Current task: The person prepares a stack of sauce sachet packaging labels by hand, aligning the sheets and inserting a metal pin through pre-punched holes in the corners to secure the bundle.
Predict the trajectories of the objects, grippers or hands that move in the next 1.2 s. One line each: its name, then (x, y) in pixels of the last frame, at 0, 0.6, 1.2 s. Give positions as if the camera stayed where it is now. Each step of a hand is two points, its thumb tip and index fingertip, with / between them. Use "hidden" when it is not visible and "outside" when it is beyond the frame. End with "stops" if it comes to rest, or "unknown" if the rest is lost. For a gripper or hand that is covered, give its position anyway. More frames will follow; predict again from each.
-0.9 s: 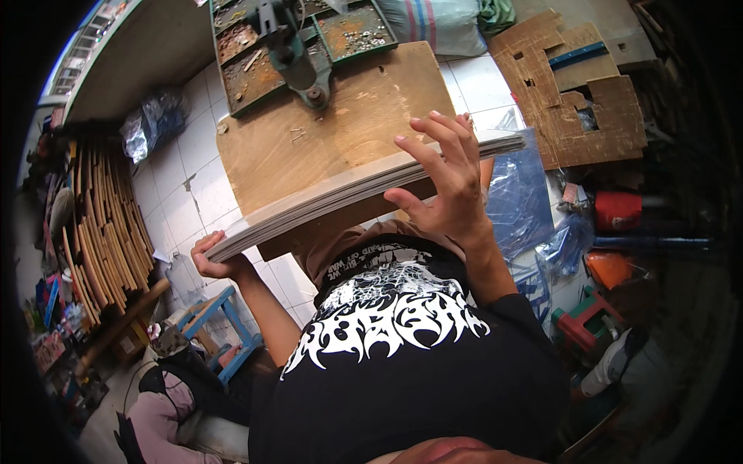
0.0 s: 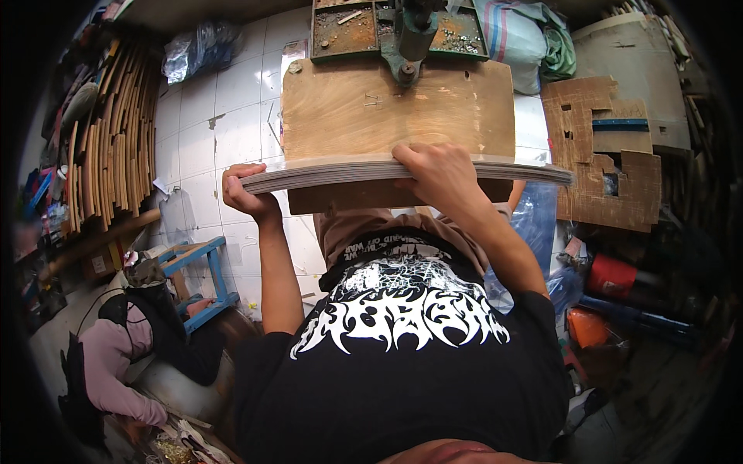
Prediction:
left hand: (231, 177)/(255, 173) (212, 192)/(245, 170) (203, 195)/(221, 163)
right hand: (402, 182)/(409, 159) (407, 171)/(406, 161) (416, 174)/(426, 161)

